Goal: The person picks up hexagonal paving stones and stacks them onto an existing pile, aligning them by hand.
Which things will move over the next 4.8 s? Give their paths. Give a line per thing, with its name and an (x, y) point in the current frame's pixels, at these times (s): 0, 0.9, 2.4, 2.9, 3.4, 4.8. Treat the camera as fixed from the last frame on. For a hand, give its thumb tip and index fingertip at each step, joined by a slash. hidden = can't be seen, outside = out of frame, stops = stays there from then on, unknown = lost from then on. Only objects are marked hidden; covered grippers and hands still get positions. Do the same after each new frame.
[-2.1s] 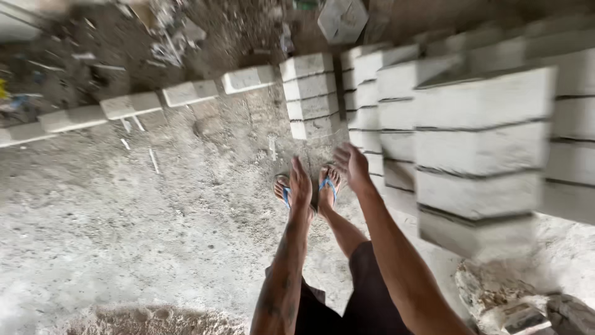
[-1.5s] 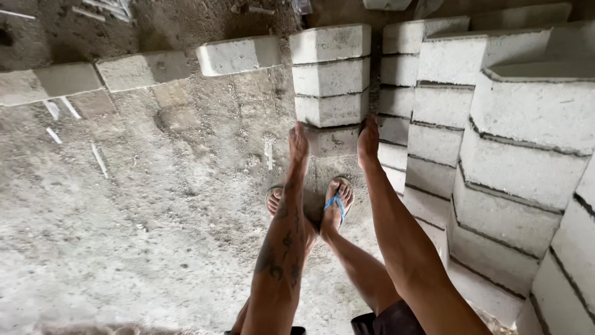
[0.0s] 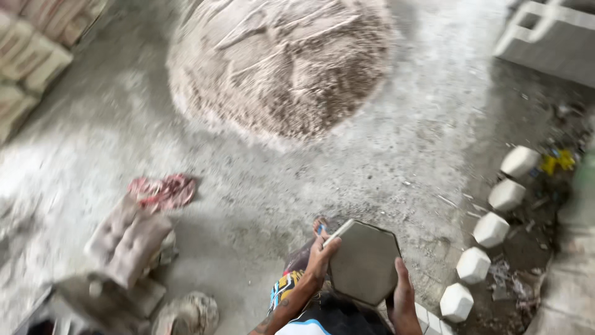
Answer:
hexagonal concrete paver: (363, 262) (139, 149) outside outside outside outside
left hand: (340, 240)/(337, 242) (118, 163)/(132, 171) outside outside outside outside
right hand: (401, 259)/(389, 254) (154, 114)/(153, 127) outside outside outside outside

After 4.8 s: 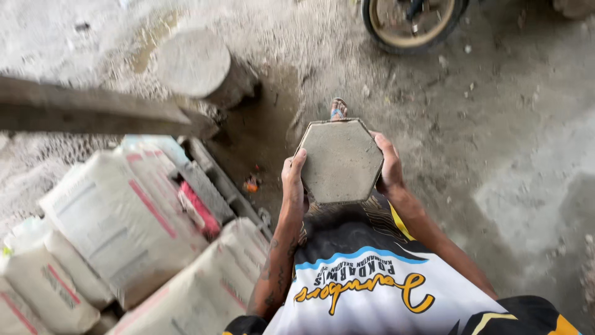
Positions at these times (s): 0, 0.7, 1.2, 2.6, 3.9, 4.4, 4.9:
hexagonal concrete paver: (340, 161) outside outside outside outside outside outside
left hand: (301, 150)/(303, 160) outside outside outside outside outside outside
right hand: (374, 132)/(360, 128) outside outside outside outside outside outside

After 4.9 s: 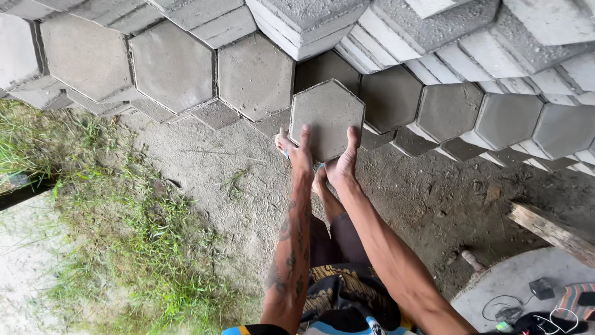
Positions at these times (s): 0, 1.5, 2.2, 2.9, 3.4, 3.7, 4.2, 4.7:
hexagonal concrete paver: (326, 119) (333, 99) (332, 98) hidden hidden hidden hidden hidden
left hand: (308, 128)/(291, 129) (313, 134)/(316, 139) (297, 177)/(299, 173) outside outside outside outside outside
right hand: (351, 121)/(346, 121) (353, 132)/(339, 137) (308, 186)/(300, 192) outside outside outside outside outside

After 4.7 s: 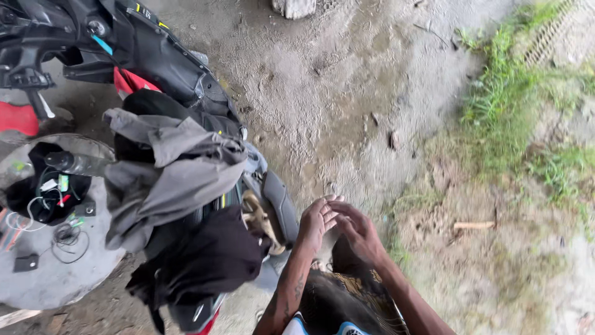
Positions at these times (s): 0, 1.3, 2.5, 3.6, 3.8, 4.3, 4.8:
left hand: (324, 199)/(335, 196) outside outside outside outside outside outside
right hand: (336, 216)/(328, 206) outside outside outside outside outside outside

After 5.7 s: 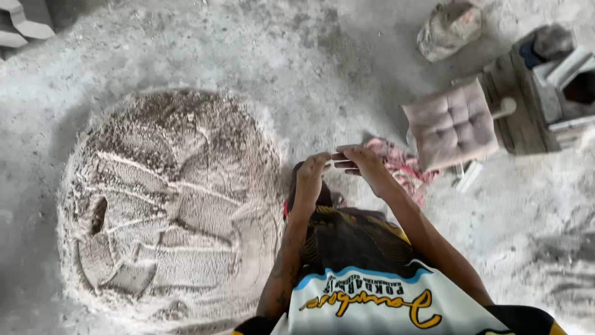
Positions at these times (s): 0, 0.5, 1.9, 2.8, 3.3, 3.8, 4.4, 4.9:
left hand: (325, 156)/(328, 154) outside outside outside outside outside outside outside
right hand: (345, 152)/(336, 151) outside outside outside outside outside outside outside

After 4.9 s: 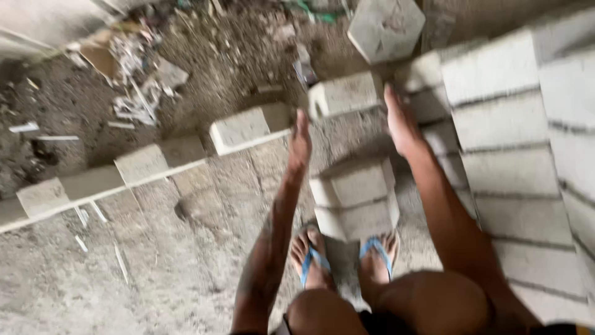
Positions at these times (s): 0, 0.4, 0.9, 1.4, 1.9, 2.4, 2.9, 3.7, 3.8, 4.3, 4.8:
hexagonal concrete paver: (345, 95) (336, 87) (335, 84) (339, 86) stops
left hand: (284, 126)/(301, 115) (301, 105)/(317, 105) (301, 99)/(309, 115) (296, 95)/(290, 85) (298, 97)/(294, 85) (299, 94)/(293, 82) (301, 94)/(298, 82) (304, 103)/(300, 89) (302, 103)/(300, 87) (299, 103)/(290, 86) (294, 171)/(303, 166)
right hand: (383, 79)/(390, 91) (379, 84)/(364, 95) (377, 83)/(373, 92) (380, 87)/(378, 60) (379, 87)/(376, 72) (383, 85)/(373, 86) (384, 87)/(373, 89) (388, 80)/(379, 70) (387, 84)/(375, 83) (389, 80)/(380, 73) (389, 133)/(390, 131)

